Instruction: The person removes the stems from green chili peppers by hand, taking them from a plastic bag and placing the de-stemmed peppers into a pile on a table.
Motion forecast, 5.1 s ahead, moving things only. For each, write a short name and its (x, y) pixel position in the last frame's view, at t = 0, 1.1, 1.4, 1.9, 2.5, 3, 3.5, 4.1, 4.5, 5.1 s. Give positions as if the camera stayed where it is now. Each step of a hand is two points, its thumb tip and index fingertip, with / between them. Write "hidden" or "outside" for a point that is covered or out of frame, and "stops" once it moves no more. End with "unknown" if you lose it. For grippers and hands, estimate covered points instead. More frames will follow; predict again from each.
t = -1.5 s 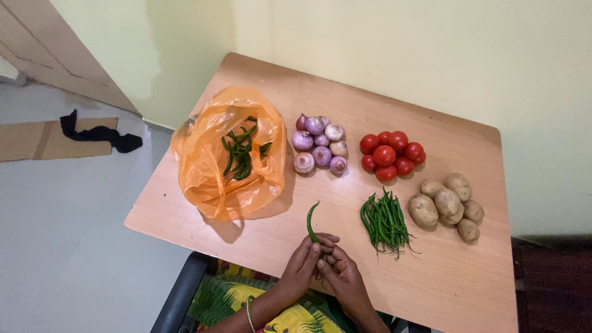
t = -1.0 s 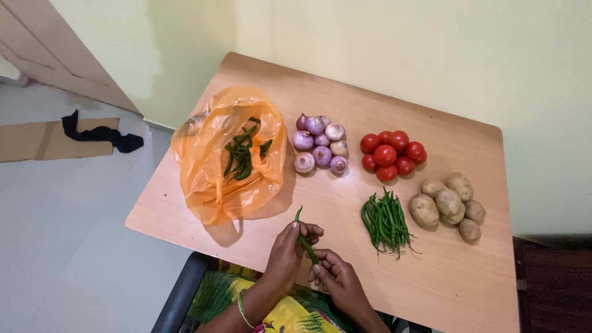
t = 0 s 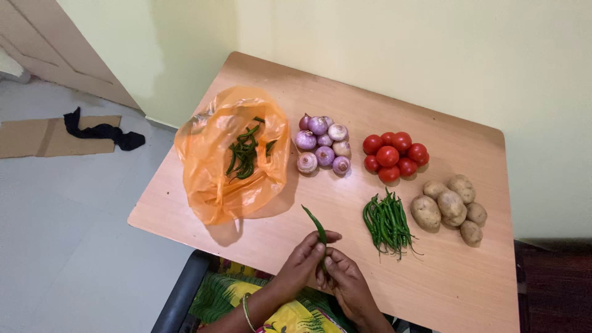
long curved green chili pepper: (318, 227) (305, 251) (308, 247) (308, 236) (304, 247) (296, 253) (342, 223) (410, 217) (408, 219) (405, 219)
left hand: (324, 245)/(339, 239) (286, 212)/(297, 223) (274, 206)/(287, 209) (327, 256)/(341, 258) (300, 231)/(309, 247) (283, 217)/(293, 229) (265, 215)/(274, 220) (302, 250)/(304, 254) (305, 253)/(305, 252) (307, 253)/(306, 252)
right hand: (328, 259)/(315, 255) (321, 269)/(315, 288) (325, 266)/(315, 285) (332, 259)/(315, 258) (321, 267)/(313, 283) (318, 275)/(314, 293) (348, 258)/(345, 261) (403, 244)/(406, 249) stops

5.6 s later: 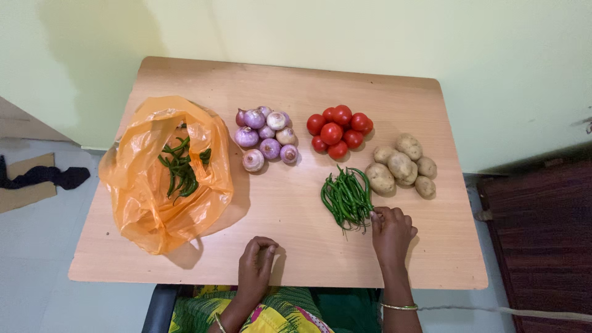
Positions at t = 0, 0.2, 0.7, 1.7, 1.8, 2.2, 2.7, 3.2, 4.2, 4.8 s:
long green chili pepper: hidden hidden hidden hidden hidden hidden hidden (174, 159) (203, 193) (284, 215)
left hand: (273, 247)/(273, 246) (273, 247)/(273, 246) (273, 249)/(274, 247) (276, 248)/(274, 246) (276, 248)/(275, 247) (277, 250)/(274, 247) (205, 200)/(200, 193) (179, 166)/(172, 162) (194, 220)/(191, 222) (262, 256)/(259, 248)
right hand: (371, 215)/(375, 213) (374, 214)/(376, 213) (375, 213)/(376, 213) (373, 214)/(374, 210) (374, 213)/(374, 210) (371, 217)/(373, 209) (296, 260)/(294, 254) (287, 265)/(285, 260) (286, 258)/(284, 256) (272, 247)/(266, 242)

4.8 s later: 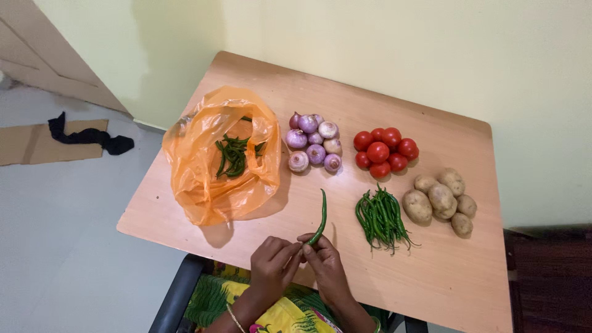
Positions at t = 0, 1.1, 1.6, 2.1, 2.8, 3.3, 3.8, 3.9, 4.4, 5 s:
long green chili pepper: (324, 218) (296, 222) (297, 233) (283, 253) (323, 225) (314, 233) (305, 249) (303, 252) (307, 248) (314, 238)
left hand: (299, 251)/(298, 243) (304, 240)/(316, 241) (293, 227)/(305, 241) (267, 206)/(278, 219) (322, 252)/(334, 240) (322, 250)/(335, 251) (300, 227)/(310, 230) (293, 220)/(304, 225) (273, 207)/(282, 212) (315, 259)/(327, 254)
right hand: (304, 247)/(298, 241) (307, 260)/(309, 253) (309, 265)/(311, 259) (307, 279)/(306, 274) (335, 254)/(321, 250) (330, 260)/(315, 252) (319, 264)/(311, 284) (316, 267)/(309, 287) (320, 263)/(314, 282) (320, 266)/(309, 260)

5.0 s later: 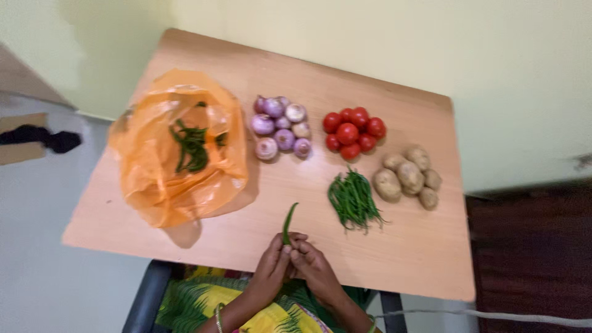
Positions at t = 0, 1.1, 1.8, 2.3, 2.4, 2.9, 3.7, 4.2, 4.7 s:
long green chili pepper: (287, 225) (270, 252) (371, 184) (367, 191) (368, 191) (369, 194) hidden hidden hidden
left hand: (289, 247)/(301, 239) (224, 211)/(235, 221) (261, 237)/(265, 240) (264, 238)/(266, 240) (264, 238)/(266, 240) (266, 238)/(268, 241) (271, 238)/(271, 239) (258, 203)/(258, 198) (189, 119)/(189, 111)
right hand: (295, 251)/(284, 246) (289, 267)/(289, 265) (375, 210)/(380, 214) (368, 211)/(374, 214) (368, 211)/(374, 213) (367, 211)/(373, 214) (296, 256)/(304, 256) (289, 263)/(294, 259) (290, 259)/(294, 255)

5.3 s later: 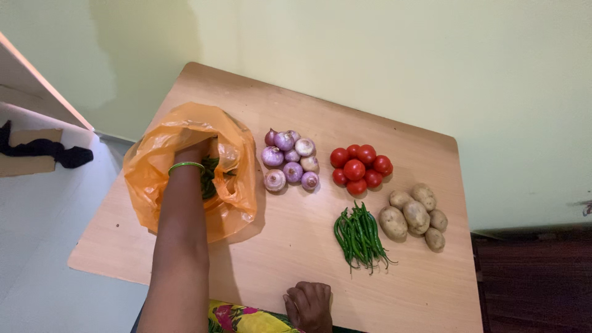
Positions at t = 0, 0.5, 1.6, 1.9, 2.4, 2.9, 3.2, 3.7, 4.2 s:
short green chili pepper: hidden hidden hidden hidden hidden hidden (194, 202) (281, 273) (288, 281)
left hand: (203, 139)/(204, 138) (208, 144)/(206, 143) (202, 194)/(191, 186) (200, 194)/(193, 191) (194, 191)/(190, 184) (191, 192)/(183, 188) (189, 212)/(179, 211) (274, 280)/(271, 276) (279, 290)/(274, 285)
right hand: (286, 297)/(291, 291) (284, 298)/(288, 290) (286, 296)/(289, 289) (286, 296)/(288, 290) (286, 295)/(288, 288) (286, 296)/(288, 289) (287, 293)/(288, 288) (294, 289)/(295, 282) (304, 286)/(306, 278)

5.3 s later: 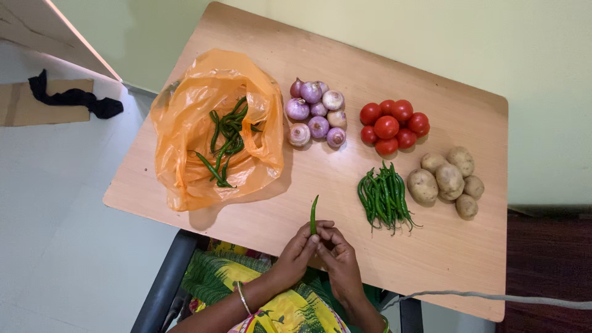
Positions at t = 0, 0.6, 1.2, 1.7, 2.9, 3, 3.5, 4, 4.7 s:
short green chili pepper: (313, 217) (300, 228) (313, 215) (305, 215) (317, 225) (319, 225) (311, 228) (298, 239) (308, 228)
left hand: (316, 237)/(327, 230) (291, 208)/(303, 222) (316, 234)/(328, 231) (312, 232)/(326, 237) (316, 235)/(330, 237) (318, 236)/(331, 240) (311, 231)/(321, 237) (294, 214)/(302, 226) (297, 226)/(309, 229)
right hand: (316, 243)/(313, 230) (311, 249)/(307, 249) (323, 241)/(312, 240) (317, 245)/(307, 235) (322, 250)/(310, 255) (322, 249)/(309, 253) (313, 255)/(306, 259) (309, 259)/(301, 275) (315, 253)/(303, 266)

